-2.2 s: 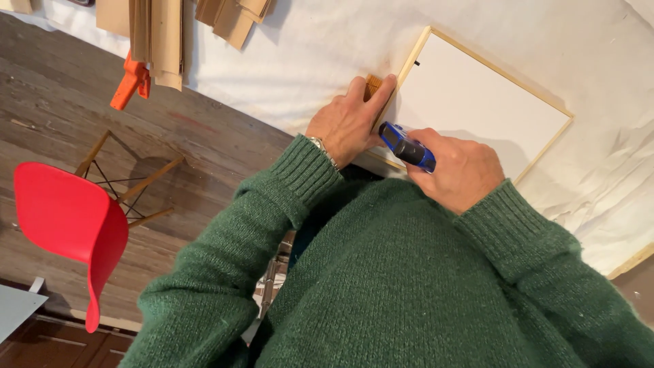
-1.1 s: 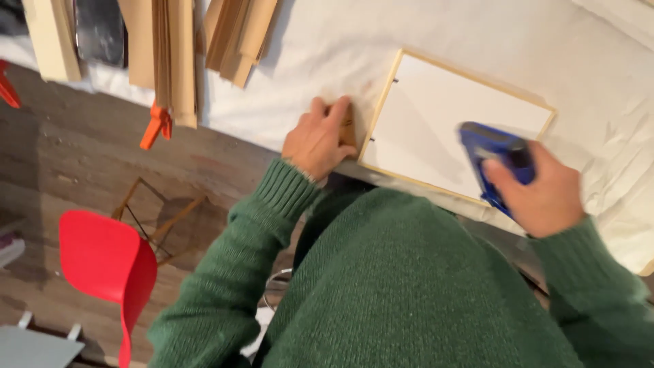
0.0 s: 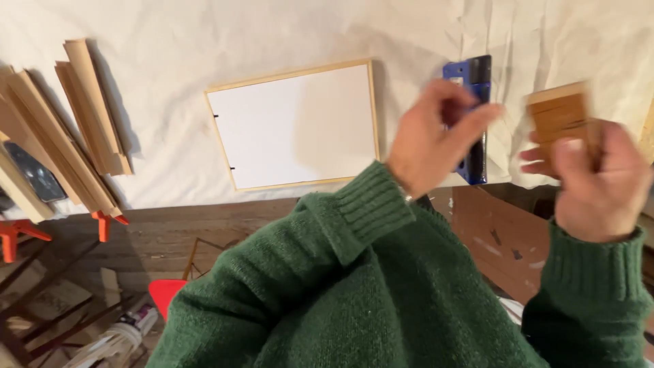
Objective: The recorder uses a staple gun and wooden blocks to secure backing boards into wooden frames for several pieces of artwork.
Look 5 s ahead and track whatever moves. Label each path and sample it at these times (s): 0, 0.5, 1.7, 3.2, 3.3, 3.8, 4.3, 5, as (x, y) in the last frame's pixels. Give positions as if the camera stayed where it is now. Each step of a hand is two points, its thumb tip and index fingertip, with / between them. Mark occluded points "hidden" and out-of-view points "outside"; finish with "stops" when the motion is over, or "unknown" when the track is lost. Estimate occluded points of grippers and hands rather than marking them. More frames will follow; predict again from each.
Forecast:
blue staple gun: (470, 118) (448, 122) (336, 96) (340, 98) (341, 95) (341, 99) (339, 163) (352, 165)
small wooden block: (561, 125) (546, 117) (387, 79) (384, 77) (385, 74) (387, 78) (391, 128) (394, 133)
left hand: (494, 117)/(462, 112) (443, 133)/(443, 119) (330, 112)/(326, 90) (322, 109)/(321, 103) (322, 108)/(320, 104) (323, 112)/(316, 109) (327, 180)/(320, 165) (338, 187)/(333, 167)
right hand: (558, 144)/(554, 128) (562, 120)/(547, 105) (372, 100)/(406, 70) (371, 100)/(404, 70) (372, 99)/(404, 71) (372, 100)/(405, 66) (380, 155)/(399, 103) (382, 160)/(407, 111)

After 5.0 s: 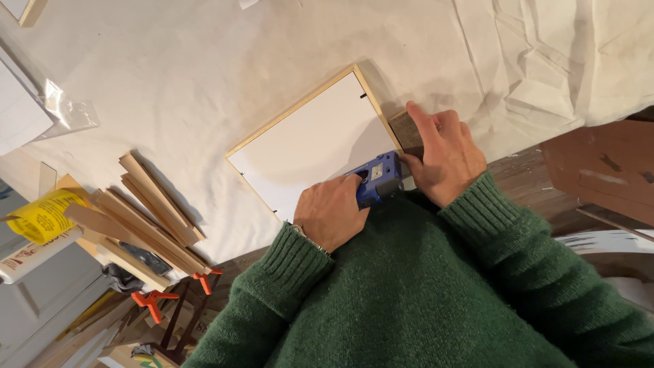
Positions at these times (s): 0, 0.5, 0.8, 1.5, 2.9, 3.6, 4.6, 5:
blue staple gun: (372, 181) (371, 178) (370, 180) (200, 220) (132, 260) stops
small wooden block: (406, 131) (401, 129) (401, 130) (480, 77) hidden hidden (452, 101) (452, 101)
small wooden frame with yellow artwork and white backing: (319, 151) (319, 151) (319, 151) (319, 151) (300, 133) (314, 139) (307, 124) (309, 123)
left hand: (366, 207)/(357, 186) (371, 207)/(356, 189) (369, 208)/(352, 198) (243, 215)/(209, 216) (229, 197)/(228, 177) (240, 202)/(245, 187) unknown
right hand: (404, 161)/(411, 103) (402, 160)/(408, 103) (403, 160)/(408, 103) (470, 103)/(483, 63) (398, 100)/(392, 68) (409, 95)/(399, 77) (352, 224)/(344, 212) (347, 221)/(341, 208)

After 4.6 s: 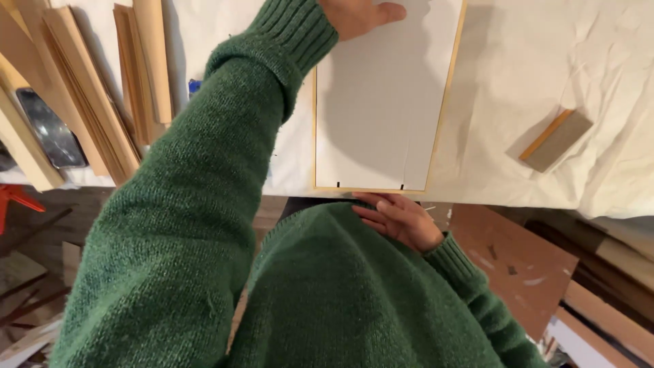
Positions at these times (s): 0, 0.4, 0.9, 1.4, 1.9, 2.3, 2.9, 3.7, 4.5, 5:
blue staple gun: (194, 88) (194, 88) (194, 88) (194, 88) (200, 130) (245, 122) (398, 56) (259, 28) (249, 26) (258, 133)
small wooden block: (556, 140) (556, 140) (556, 140) (493, 114) (160, 143) (203, 130) (283, 36) (286, 31) (279, 27) (286, 124)
right hand: (384, 202)/(365, 189) (371, 198)/(357, 185) (501, 151)/(518, 141) (469, 132)/(527, 91) (243, 139)/(261, 124) (294, 146)/(294, 123) (444, 101)/(447, 79) (365, 76)/(368, 54) (346, 74)/(371, 64) (351, 161)/(366, 146)

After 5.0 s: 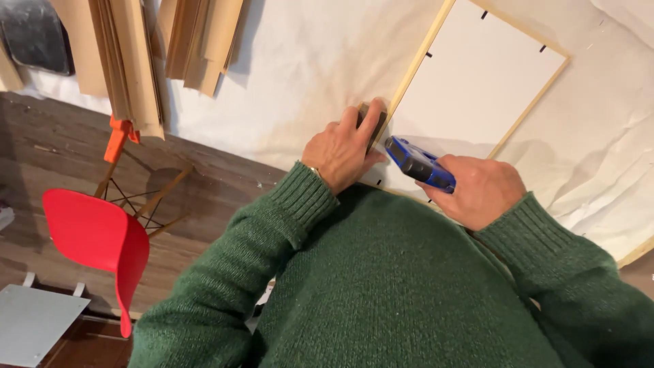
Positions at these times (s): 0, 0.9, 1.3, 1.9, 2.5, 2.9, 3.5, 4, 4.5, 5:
blue staple gun: (421, 166) (412, 169) (437, 172) (379, 123) (398, 113) (426, 74) (594, 81) (591, 73) (560, 76) (559, 78)
small wooden block: (370, 125) (371, 120) (351, 145) (295, 169) (564, 136) (557, 90) (581, 77) stops
left hand: (384, 161)/(377, 99) (378, 155)/(376, 102) (341, 170)/(353, 116) (306, 211)/(255, 133) (395, 112)/(362, 44) (405, 97)/(406, 70) (543, 99)/(581, 67) (552, 87)/(580, 60) (543, 88)/(534, 71) (538, 93)/(532, 73)
right hand: (425, 185)/(444, 174) (417, 188)/(436, 180) (419, 169)/(432, 165) (362, 120)/(386, 105) (586, 138)/(589, 129) (534, 107)/(575, 88) (540, 100)/(617, 76) (550, 96)/(612, 74) stops

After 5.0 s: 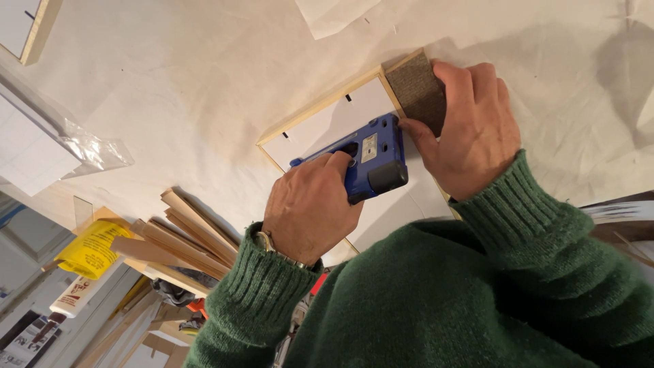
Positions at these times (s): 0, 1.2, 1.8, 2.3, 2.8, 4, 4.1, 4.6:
blue staple gun: (364, 162) (395, 231) (417, 237) (416, 235) (417, 237) (303, 244) stops
small wooden block: (416, 90) (444, 157) (457, 181) (455, 180) (452, 179) outside stops
small wooden frame with yellow artwork and white backing: (366, 171) (366, 171) (366, 171) (366, 171) (366, 171) (366, 171) (366, 171) (376, 183)
left hand: (356, 193)/(345, 174) (393, 256)/(383, 241) (418, 266)/(404, 245) (416, 261)/(402, 242) (419, 262)/(404, 246) (338, 254)/(300, 248) (344, 255)/(299, 247) (317, 207)/(316, 187)
right hand: (411, 126)/(440, 65) (455, 197)/(452, 141) (460, 225)/(472, 176) (458, 221)/(470, 174) (457, 218)/(467, 172) (493, 202)/(493, 172) (474, 204)/(475, 171) (447, 182)/(450, 149)

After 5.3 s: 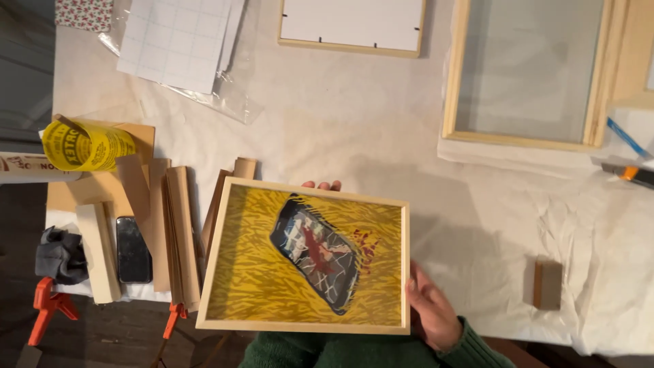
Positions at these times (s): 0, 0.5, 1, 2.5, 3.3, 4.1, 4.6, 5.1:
small wooden frame with yellow artwork and white backing: (309, 257) (358, 163) outside outside outside outside stops
larger wooden frame with white backing: (642, 56) (642, 56) (642, 56) (642, 56) (642, 56) (642, 56) (639, 81) (609, 137)
left hand: (248, 213)/(291, 194) (265, 161)/(274, 145) outside (286, 45)/(278, 27) (283, 46)/(274, 41) (407, 88)/(404, 84) (637, 20)/(623, 22) outside
right hand: (407, 277)/(393, 253) (435, 178)/(441, 161) outside (410, 59)/(421, 39) (412, 57)/(423, 43) outside unknown

